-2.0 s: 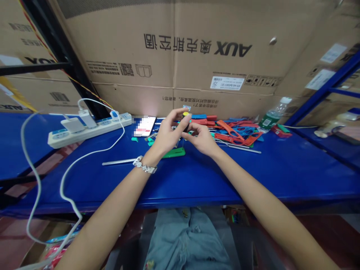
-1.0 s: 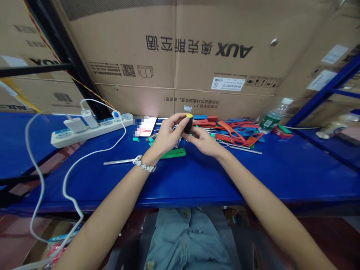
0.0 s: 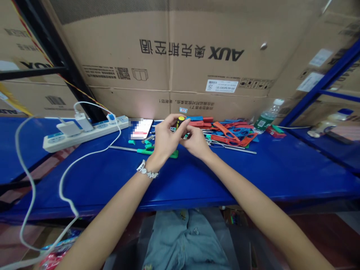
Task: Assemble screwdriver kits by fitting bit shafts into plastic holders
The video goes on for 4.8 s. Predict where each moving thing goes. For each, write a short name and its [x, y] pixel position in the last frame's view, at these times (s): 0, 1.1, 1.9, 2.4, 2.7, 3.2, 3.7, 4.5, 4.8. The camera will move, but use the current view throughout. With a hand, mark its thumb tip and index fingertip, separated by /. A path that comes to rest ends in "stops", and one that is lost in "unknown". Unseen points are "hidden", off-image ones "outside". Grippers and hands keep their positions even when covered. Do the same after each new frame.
black and yellow screwdriver: [179, 130] [184, 131] [186, 132] [180, 133] [191, 139] [190, 147] [196, 153] stops
green plastic holder with metal shaft: [166, 154] [168, 156] [168, 156] [168, 156] [166, 157] [177, 152] [188, 121] [185, 116] [192, 114]
left hand: [190, 121]/[186, 120] [180, 159]/[175, 157] [180, 159]/[174, 157] [180, 158]/[175, 155] [170, 164]/[167, 151] [173, 157]/[175, 148] [185, 123]/[190, 117] [175, 117]/[180, 113] [184, 116]/[185, 113]
right hand: [171, 137]/[181, 139] [174, 139]/[180, 136] [173, 136]/[183, 134] [170, 139]/[185, 139] [186, 139]/[191, 142] [196, 152]/[196, 145] [199, 126]/[195, 119] [196, 119]/[191, 116] [204, 121]/[199, 120]

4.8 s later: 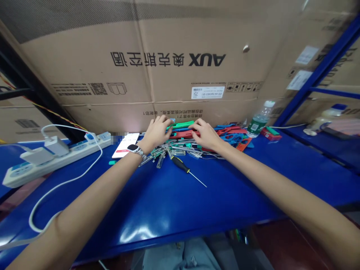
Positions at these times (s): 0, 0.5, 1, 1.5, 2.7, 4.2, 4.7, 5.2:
red plastic holder: hidden [211, 135] [218, 135] [219, 134] [215, 132] [189, 125] [190, 128] [174, 130]
left hand: [171, 127]/[173, 124] [199, 141]/[199, 140] [208, 137]/[211, 135] [213, 132]/[212, 132] [215, 137]/[211, 133] [188, 133]/[183, 134] [190, 136]/[184, 136] [177, 142]/[173, 142]
right hand: [193, 132]/[188, 130] [224, 144]/[217, 142] [219, 144]/[218, 139] [228, 134]/[223, 133] [248, 140]/[244, 139] [215, 137]/[211, 138] [221, 139]/[222, 143] [190, 152]/[186, 142]

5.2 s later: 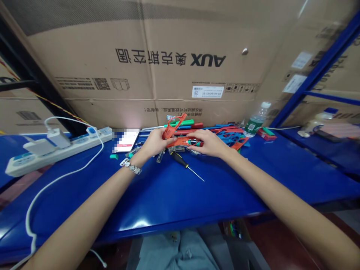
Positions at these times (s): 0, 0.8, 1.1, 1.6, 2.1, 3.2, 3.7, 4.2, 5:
red plastic holder: [174, 127] [164, 166] [164, 173] stops
silver metal shaft: hidden hidden hidden hidden [155, 132] [160, 113] [132, 105] [121, 98] [129, 156]
left hand: [176, 138]/[173, 138] [167, 174]/[166, 171] [168, 177]/[170, 170] [166, 141]/[167, 140] [147, 135]/[150, 133] [157, 122]/[157, 122] [143, 116]/[140, 121] [140, 106]/[140, 112] [146, 153]/[144, 160]
right hand: [189, 148]/[185, 139] [173, 157]/[172, 157] [171, 167]/[170, 166] [185, 149]/[184, 145] [170, 134]/[169, 134] [175, 143]/[171, 134] [178, 138]/[171, 138] [176, 146]/[168, 135] [170, 168]/[179, 171]

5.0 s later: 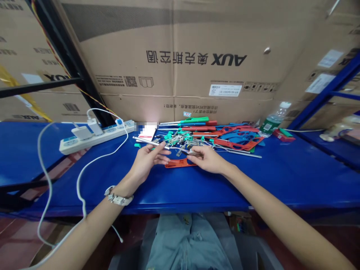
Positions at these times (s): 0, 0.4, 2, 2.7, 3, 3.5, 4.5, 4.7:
black and yellow screwdriver: [199, 157] [199, 157] [199, 157] [199, 157] [188, 150] [189, 149] [192, 147] [192, 147]
red plastic holder: [182, 163] [180, 163] [185, 179] [188, 162] [190, 154] stops
silver metal shaft: [154, 143] [153, 159] hidden hidden hidden hidden [171, 150] [171, 151]
left hand: [168, 142]/[165, 148] [164, 151]/[156, 170] [195, 172]/[190, 179] [183, 164]/[184, 165] [187, 156]/[188, 155] [176, 151]/[176, 140] [185, 148]/[176, 155] [185, 150]/[177, 157]
right hand: [187, 157]/[195, 161] [184, 161]/[190, 164] [185, 149]/[195, 154] [185, 145]/[195, 149] [183, 143]/[193, 148] [183, 148]/[193, 153] [191, 153]/[195, 152] [190, 156]/[193, 156]

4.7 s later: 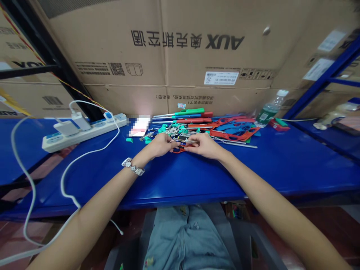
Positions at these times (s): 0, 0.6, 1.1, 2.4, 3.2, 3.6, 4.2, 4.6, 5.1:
silver metal shaft: [165, 145] [164, 149] hidden [146, 154] hidden hidden [148, 155] stops
left hand: [180, 143]/[172, 151] [179, 148]/[179, 142] [180, 150]/[180, 149] [178, 152]/[178, 153] [179, 152]/[177, 155] [183, 157]/[182, 156] [179, 152]/[178, 156] stops

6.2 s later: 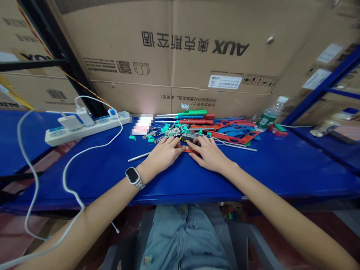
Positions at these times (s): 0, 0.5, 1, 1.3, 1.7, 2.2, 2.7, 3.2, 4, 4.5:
red plastic holder: [187, 149] [182, 149] [182, 149] [187, 149] [192, 150] [190, 151] [186, 148] [173, 147] [176, 150] [176, 150]
silver metal shaft: [148, 154] [148, 154] [155, 153] [152, 154] [146, 156] [145, 156] [148, 152] [150, 149] stops
left hand: [182, 151]/[183, 151] [181, 152]/[183, 147] [167, 154]/[166, 144] [187, 153]/[191, 147] [190, 152]/[194, 150] [190, 151]/[194, 150] [186, 149]/[188, 138] [161, 151]/[161, 149] [158, 147]/[161, 147] [158, 147]/[162, 149]
right hand: [190, 152]/[185, 142] [181, 161]/[182, 143] [194, 149]/[185, 138] [206, 150]/[194, 142] [197, 154]/[190, 149] [193, 153]/[190, 152] [195, 150]/[194, 146] [170, 149]/[168, 146] [169, 152]/[164, 148] [169, 152]/[164, 148]

